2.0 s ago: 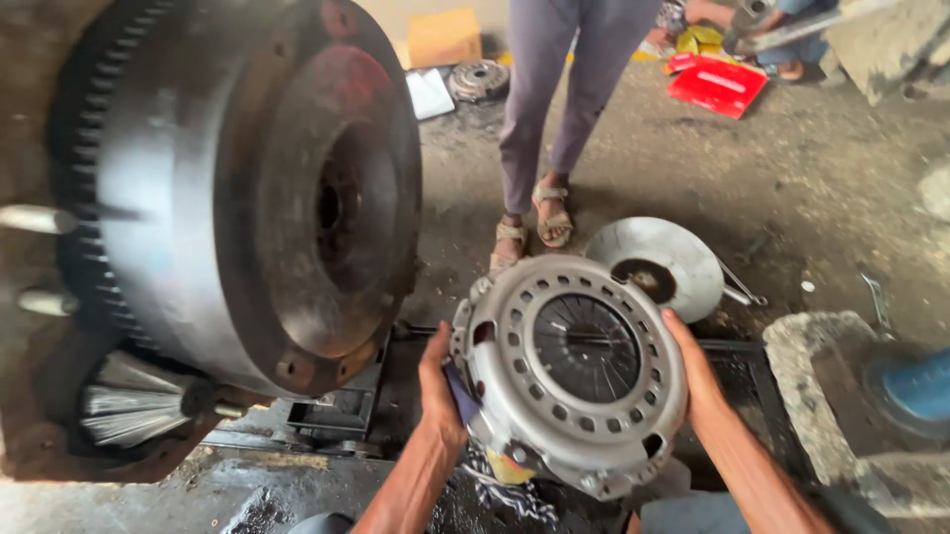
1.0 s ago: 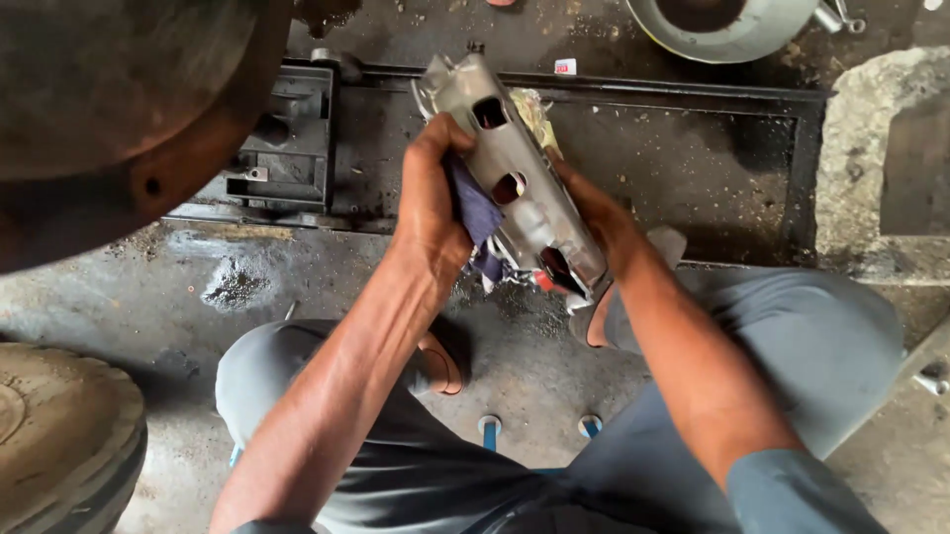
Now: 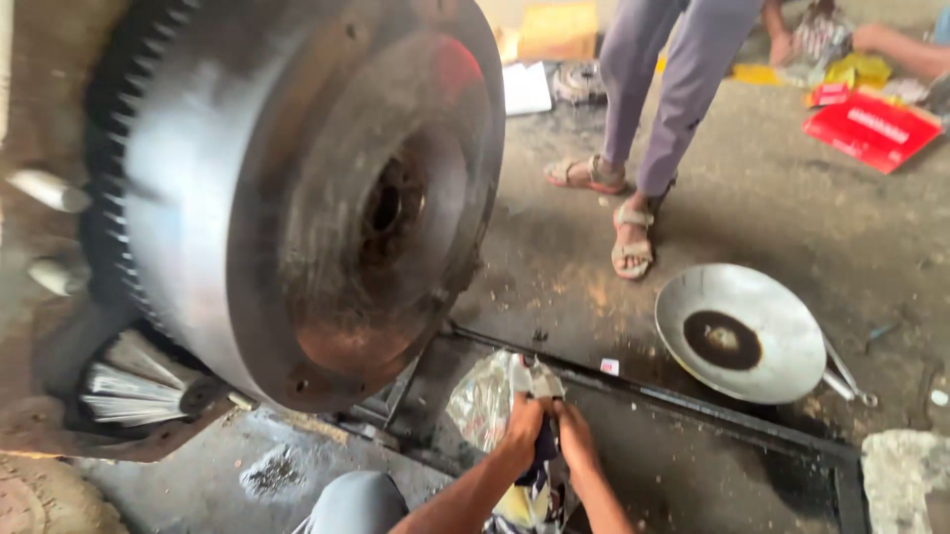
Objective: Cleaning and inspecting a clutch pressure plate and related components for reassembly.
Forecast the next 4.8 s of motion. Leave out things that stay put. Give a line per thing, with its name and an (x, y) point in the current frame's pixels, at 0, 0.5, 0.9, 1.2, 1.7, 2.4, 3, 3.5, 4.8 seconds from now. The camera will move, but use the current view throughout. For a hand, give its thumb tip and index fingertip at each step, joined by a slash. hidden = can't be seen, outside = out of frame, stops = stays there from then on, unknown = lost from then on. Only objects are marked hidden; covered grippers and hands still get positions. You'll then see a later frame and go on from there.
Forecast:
silver clutch pressure plate: (537, 415) (538, 420) (537, 424) (529, 409) (528, 393) (523, 394) (518, 410) (508, 419) (514, 418)
navy cloth with white stripes: (543, 445) (541, 469) (530, 456) (513, 447) (519, 439) (514, 442) (500, 447) (482, 476) (486, 480)
small steel bolt: hidden hidden hidden hidden hidden hidden hidden (633, 369) (509, 376)
left hand: (550, 407)/(540, 383) (554, 408)/(537, 401) (536, 412)/(522, 401) (514, 400)/(512, 396) (521, 392)/(518, 386) (516, 397)/(514, 387) (501, 399)/(503, 395) (497, 422)/(498, 419) (503, 434)/(500, 430)
right hand: (561, 405)/(551, 403) (564, 409)/(555, 405) (566, 421)/(559, 423) (573, 498)/(572, 499) (502, 527)/(501, 527) (493, 526)/(492, 519) outside (649, 382)/(640, 361) (516, 378)/(514, 371)

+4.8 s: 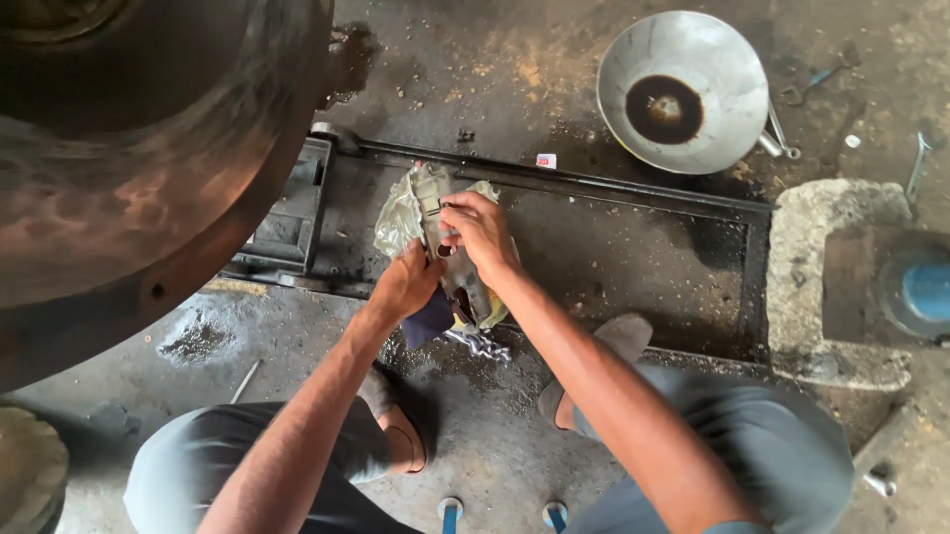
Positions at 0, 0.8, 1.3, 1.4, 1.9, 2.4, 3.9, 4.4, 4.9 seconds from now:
silver clutch pressure plate: (450, 252) (447, 250) (450, 251) (450, 249) (446, 243) (447, 231) stops
small steel bolt: (436, 211) (423, 179) (420, 183) (422, 177) hidden hidden hidden hidden hidden
left hand: (439, 270)/(436, 266) (442, 270)/(429, 265) (442, 267)/(425, 262) (444, 266)/(426, 264) (440, 260)/(427, 255) (444, 246)/(436, 239) (442, 252)/(436, 247) stops
right hand: (445, 212)/(442, 204) (427, 180)/(427, 169) (423, 188)/(424, 178) (425, 193)/(421, 181) (450, 198)/(460, 179) (466, 240)/(476, 240) (510, 317)/(517, 326) (499, 327)/(506, 323) (505, 335)/(506, 340)

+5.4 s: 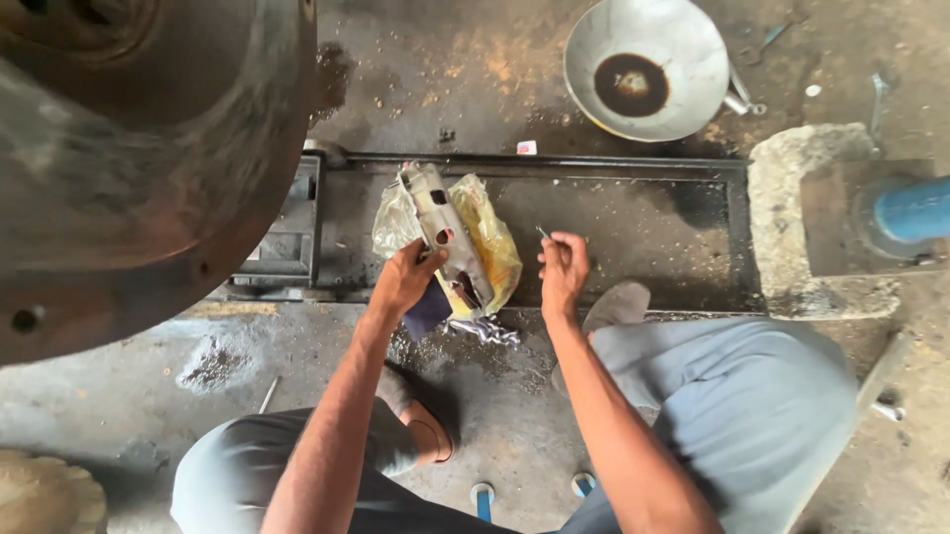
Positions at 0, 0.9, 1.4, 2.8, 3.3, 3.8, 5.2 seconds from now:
navy cloth with white stripes: (427, 310) (428, 306) (425, 308) (435, 267) (429, 258) stops
small steel bolt: (543, 234) (536, 215) (526, 202) (411, 178) (422, 194) (424, 191) (415, 180)
left hand: (443, 250)/(436, 251) (443, 252)/(435, 258) (440, 250)/(432, 256) (422, 207)/(377, 188) (418, 196)/(404, 170) (421, 198)/(417, 183) (423, 199)/(373, 166)
right hand: (545, 242)/(552, 237) (548, 227)/(555, 215) (541, 201)/(540, 199) (419, 183)/(420, 175) (430, 189)/(434, 195) (430, 192)/(435, 199) (426, 181)/(427, 186)

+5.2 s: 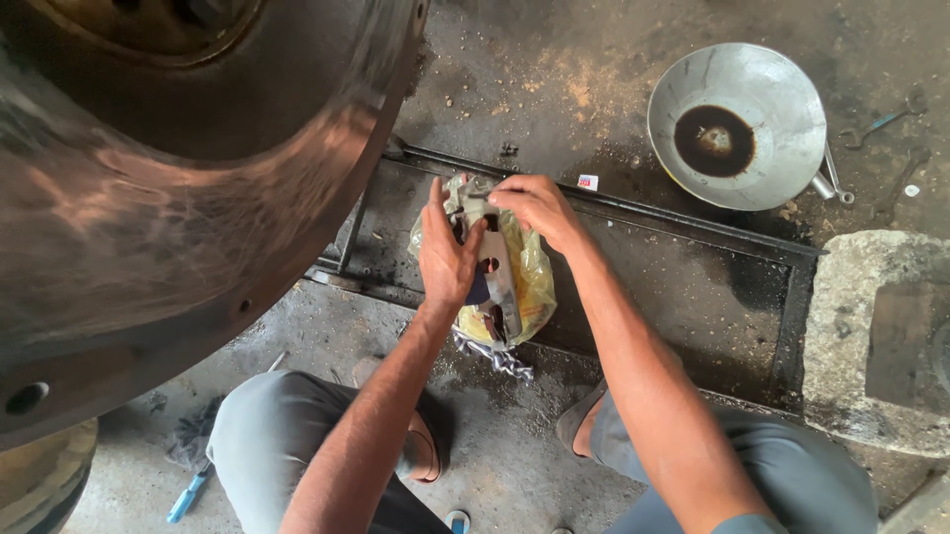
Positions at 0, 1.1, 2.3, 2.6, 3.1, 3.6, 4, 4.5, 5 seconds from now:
silver clutch pressure plate: (491, 263) (480, 246) (494, 240) (496, 241) (499, 250) (493, 246) stops
navy cloth with white stripes: (477, 286) (458, 306) (460, 324) (463, 331) (466, 342) (460, 335) (463, 334) (447, 328) (450, 329)
left hand: (485, 224)/(443, 178) (473, 237)/(452, 214) (487, 262)/(476, 253) (489, 275)/(484, 267) (490, 278)/(477, 263) (487, 277)/(484, 262) (487, 280)/(484, 269) (472, 275)/(484, 261) (477, 272)/(484, 261)
right hand: (491, 200)/(489, 203) (549, 255)/(543, 251) (449, 321)/(465, 298) (447, 293)/(456, 281) (442, 302)/(447, 290) (421, 318)/(425, 291) (433, 301)/(444, 281) (453, 370)/(450, 371) (560, 362)/(545, 333)

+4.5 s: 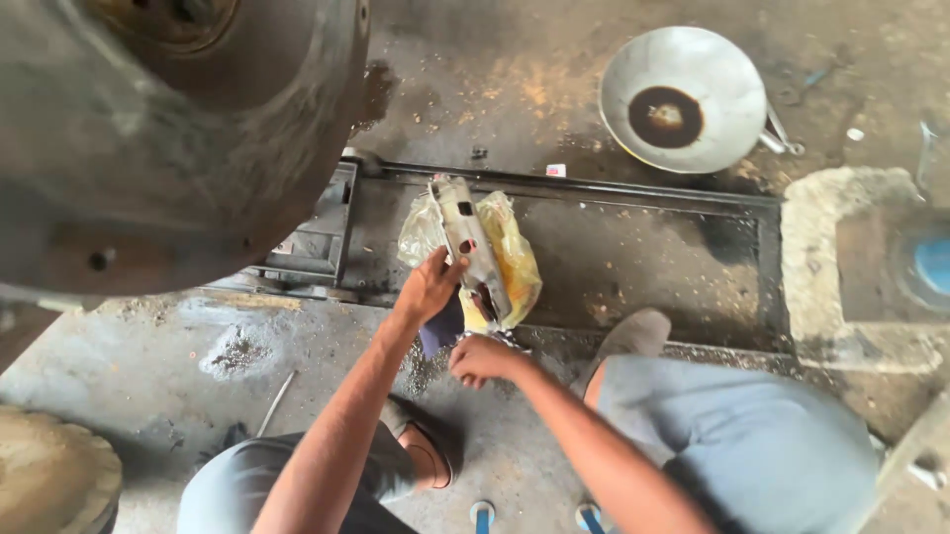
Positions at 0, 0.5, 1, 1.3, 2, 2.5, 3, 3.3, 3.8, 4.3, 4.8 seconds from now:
navy cloth with white stripes: (441, 326) (445, 329) (444, 331) (445, 328) (447, 326) (448, 328) (453, 318) (479, 335) (549, 241) (536, 211) (535, 229)
small steel bolt: hidden (513, 303) (495, 246) (477, 259) (470, 232) (462, 225) hidden hidden hidden hidden hidden
left hand: (457, 273)/(467, 259) (461, 270)/(467, 260) (469, 282)/(471, 257) (473, 280)/(465, 243) (476, 277)/(459, 238) (479, 278)/(462, 241) (469, 274)/(484, 270) (461, 289)/(473, 269) (465, 279)/(467, 273) (471, 278)/(467, 282) (471, 277)/(457, 272)
right hand: (455, 372)/(453, 375) (534, 307)/(517, 284) (501, 246)/(497, 231) (487, 256)/(488, 247) (473, 220)/(478, 212) (463, 219)/(468, 220) (478, 269)/(484, 265) (469, 324)/(477, 308) (531, 218)/(537, 220) (532, 183)/(544, 172) (531, 192)/(538, 196)

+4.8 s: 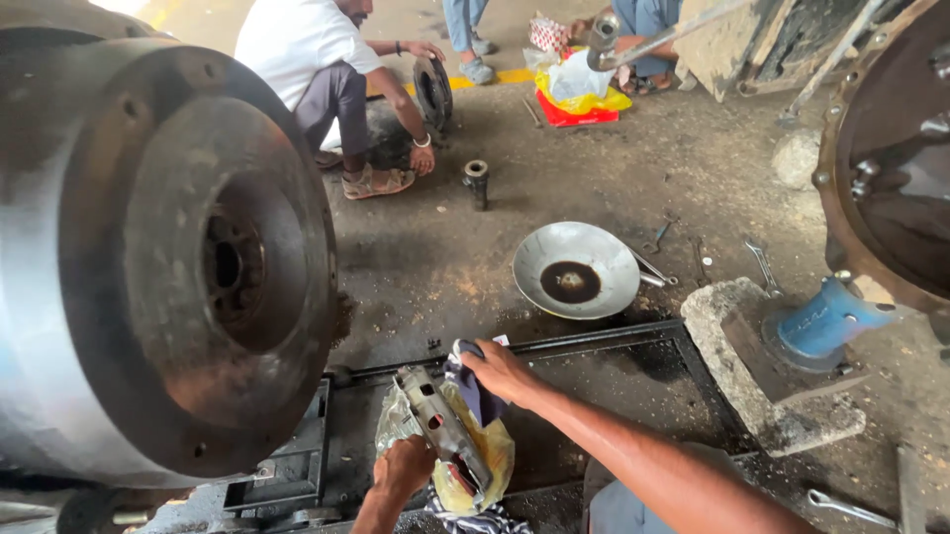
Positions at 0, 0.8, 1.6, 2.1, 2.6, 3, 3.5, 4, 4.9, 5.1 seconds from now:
silver clutch pressure plate: (441, 430) (440, 430) (438, 429) (444, 431) (432, 427) (435, 431) (441, 429) (437, 425) (455, 419) (464, 411)
navy cloth with white stripes: (475, 384) (484, 376) (527, 302) (517, 332) (509, 337) (504, 338) (520, 376) (525, 374) (488, 415) (493, 406)
left hand: (435, 448)/(423, 449) (435, 449)/(422, 451) (431, 447)/(424, 456) (435, 449)/(426, 452) (427, 456)/(419, 452) (430, 455)/(420, 451) (436, 448)/(428, 452) (439, 444)/(429, 453) (446, 430)/(436, 429) (448, 427)/(440, 419)
right hand: (463, 354)/(471, 358) (464, 352)/(469, 344) (497, 288)/(468, 276) (417, 390)/(403, 369) (484, 334)/(471, 325) (485, 323)/(460, 316) (495, 338)/(494, 349) (486, 355)/(494, 371) (464, 401)/(467, 412) (464, 403)/(463, 416)

